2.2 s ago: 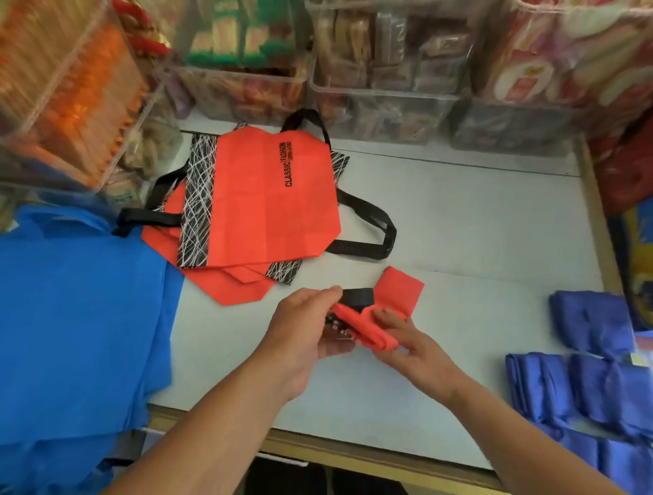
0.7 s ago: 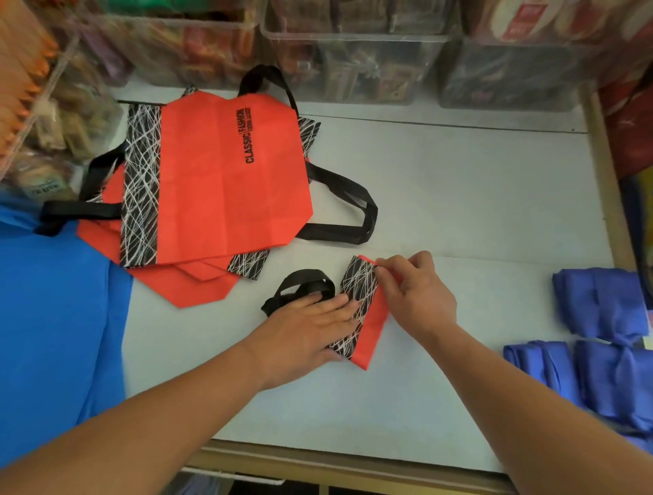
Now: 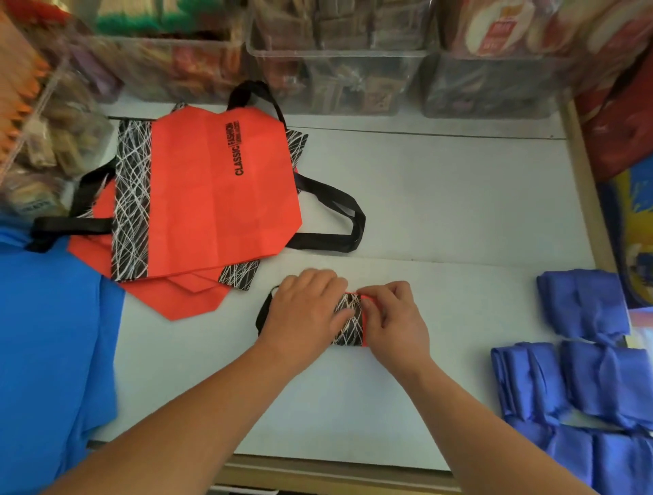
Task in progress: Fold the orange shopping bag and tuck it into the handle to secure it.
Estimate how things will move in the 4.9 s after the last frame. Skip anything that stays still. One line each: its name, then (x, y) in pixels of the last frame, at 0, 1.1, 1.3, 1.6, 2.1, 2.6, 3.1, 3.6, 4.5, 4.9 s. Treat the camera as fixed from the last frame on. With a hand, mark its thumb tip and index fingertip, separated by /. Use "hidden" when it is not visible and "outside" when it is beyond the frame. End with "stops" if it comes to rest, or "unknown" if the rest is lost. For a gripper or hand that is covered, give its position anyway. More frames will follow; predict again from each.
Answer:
orange shopping bag with black handles: (349, 319) (333, 333) (336, 332) (341, 331) (331, 325) (330, 317) (325, 313) (319, 321) stops
left hand: (351, 308)/(339, 287) (275, 362)/(271, 365) (308, 369)/(298, 340) (321, 350)/(326, 338) (257, 376)/(256, 376) (252, 304)/(255, 323) (247, 322)/(259, 328) (251, 363)/(255, 370) (261, 319)/(258, 306) (246, 351)/(246, 356)
right hand: (366, 299)/(357, 293) (337, 310)/(332, 283) (339, 309)/(331, 279) (339, 310)/(329, 279) (326, 316)/(327, 280) (295, 325)/(325, 276) (302, 312)/(323, 274) (307, 313)/(319, 280) (302, 326)/(312, 291) (301, 326)/(312, 291)

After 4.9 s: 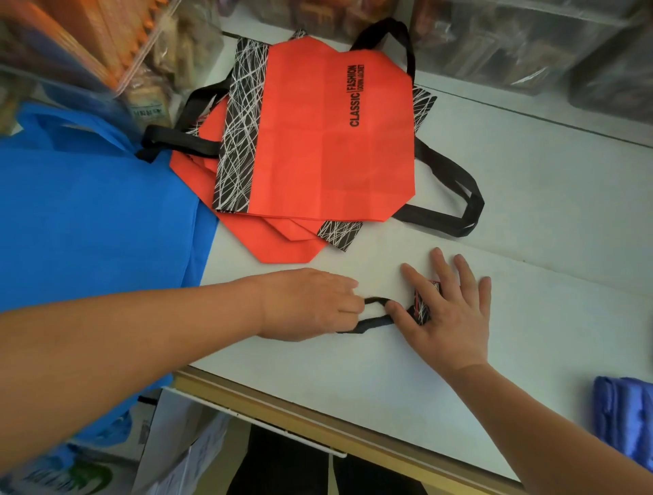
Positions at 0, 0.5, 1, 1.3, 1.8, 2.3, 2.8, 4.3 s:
orange shopping bag with black handles: (421, 307) (421, 307) (417, 304) (417, 307) (430, 319) (439, 321) (501, 383) outside
left hand: (341, 314)/(340, 319) (374, 269)/(352, 280) (360, 289)/(341, 276) (365, 274)/(355, 283) (384, 304)/(373, 317) (378, 295)/(361, 325) (435, 324)/(419, 349) outside
right hand: (395, 302)/(408, 268) (392, 301)/(406, 266) (388, 302)/(406, 266) (396, 303)/(405, 270) (438, 300)/(433, 266) (442, 301)/(473, 323) (509, 431)/(527, 387) outside

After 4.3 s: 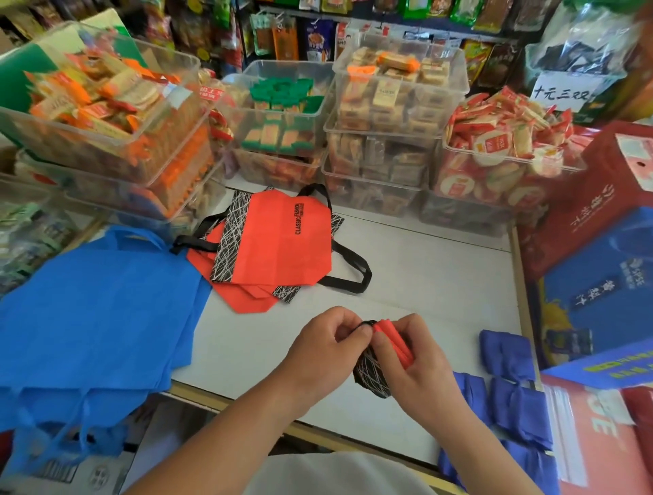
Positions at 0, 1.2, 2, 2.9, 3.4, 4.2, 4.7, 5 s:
orange shopping bag with black handles: (382, 354) (386, 381) (397, 370) (383, 370) (386, 378) (385, 412) (373, 419) (373, 419)
left hand: (368, 329)/(367, 334) (374, 362)/(373, 364) (382, 360)/(375, 349) (371, 347)/(372, 343) (374, 371)/(377, 354) (382, 406)/(372, 404) (310, 378)/(307, 380) (239, 295)/(236, 288)
right hand: (375, 337)/(390, 343) (381, 373)/(378, 366) (388, 356)/(392, 346) (384, 347)/(381, 337) (395, 350)/(386, 348) (433, 421)/(427, 417) (336, 352)/(332, 355) (296, 318)/(291, 322)

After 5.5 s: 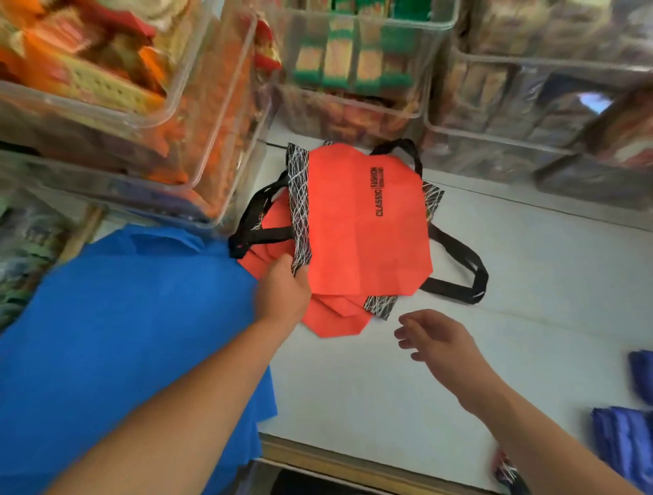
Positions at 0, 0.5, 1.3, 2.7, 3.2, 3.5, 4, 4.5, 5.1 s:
orange shopping bag with black handles: (359, 223) (366, 343) (363, 358) (361, 345) (372, 358) (367, 354) (400, 352) (402, 353) (399, 375)
left hand: (301, 270)/(294, 276) (305, 259)/(299, 239) (274, 388)/(302, 364) (301, 386)/(316, 356) (315, 350)/(303, 348) (293, 372)/(306, 357) (338, 424)/(342, 401) (340, 425)/(353, 387) (414, 365)/(408, 335)
right hand: (408, 322)/(399, 323) (422, 359)/(426, 349) (396, 389)/(401, 360) (363, 390)/(369, 353) (435, 371)/(442, 377) (421, 343)/(444, 357) (460, 303)/(483, 287) (396, 369)/(417, 335) (434, 366)/(410, 352)

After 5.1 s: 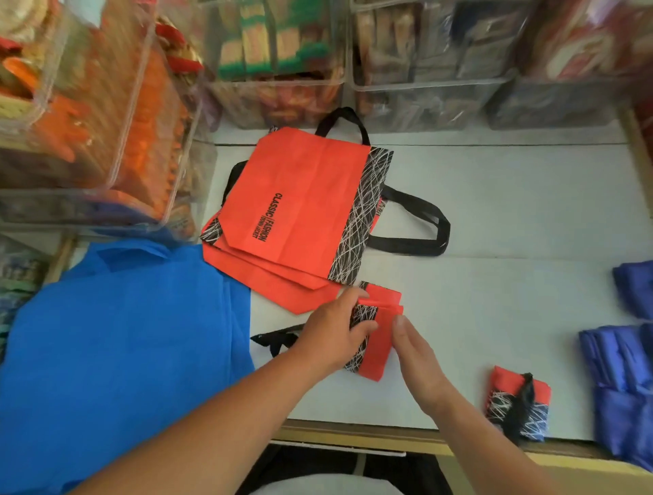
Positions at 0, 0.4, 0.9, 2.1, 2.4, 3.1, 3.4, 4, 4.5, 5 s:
orange shopping bag with black handles: (371, 335) (366, 331) (366, 331) (369, 318) (366, 326) (371, 354) (372, 356) (365, 354) (368, 341) (368, 342)
left hand: (376, 320)/(368, 293) (363, 332)/(359, 287) (347, 372)/(354, 337) (359, 325)/(364, 297) (364, 336)/(358, 298) (328, 376)/(333, 367) (360, 395)/(363, 367) (307, 375)/(314, 371) (300, 326)/(284, 348) (301, 374)/(304, 356)
right hand: (393, 317)/(373, 310) (378, 303)/(380, 283) (377, 298)/(379, 285) (378, 304)/(379, 298) (375, 303)/(385, 302) (373, 341)/(373, 310) (375, 342)/(371, 308) (369, 343)/(370, 307) (343, 345)/(371, 302) (345, 343)/(368, 302)

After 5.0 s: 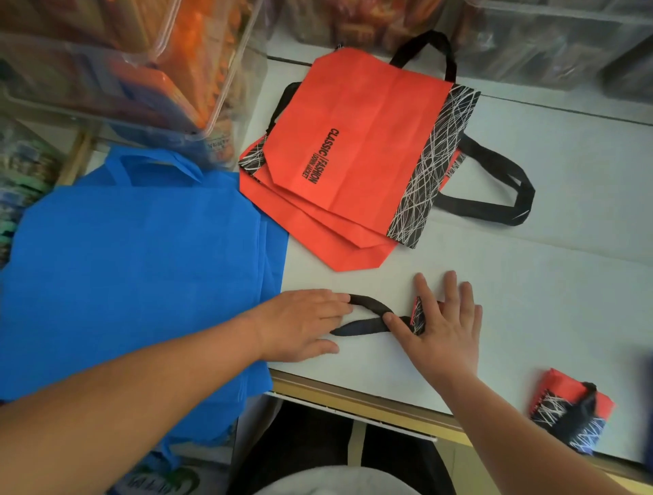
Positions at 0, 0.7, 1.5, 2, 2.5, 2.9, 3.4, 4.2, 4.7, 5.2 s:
orange shopping bag with black handles: (417, 317) (421, 317) (415, 316) (417, 317) (417, 316) (417, 318) (417, 318) (418, 319) (441, 320) (490, 349)
left hand: (335, 337)/(339, 318) (360, 280)/(351, 297) (336, 350)/(328, 329) (364, 296)/(355, 302) (374, 290)/(360, 306) (365, 310)/(361, 319) (363, 291)/(363, 303) (386, 303)/(370, 309) (383, 295)/(370, 306) (457, 285)/(437, 298)
right hand: (391, 313)/(423, 274) (395, 312)/(420, 274) (380, 315)/(418, 269) (387, 314)/(414, 272) (375, 322)/(416, 270) (384, 326)/(414, 272) (389, 320)/(414, 274) (404, 313)/(413, 279) (428, 307)/(462, 310) (478, 364)/(487, 338)

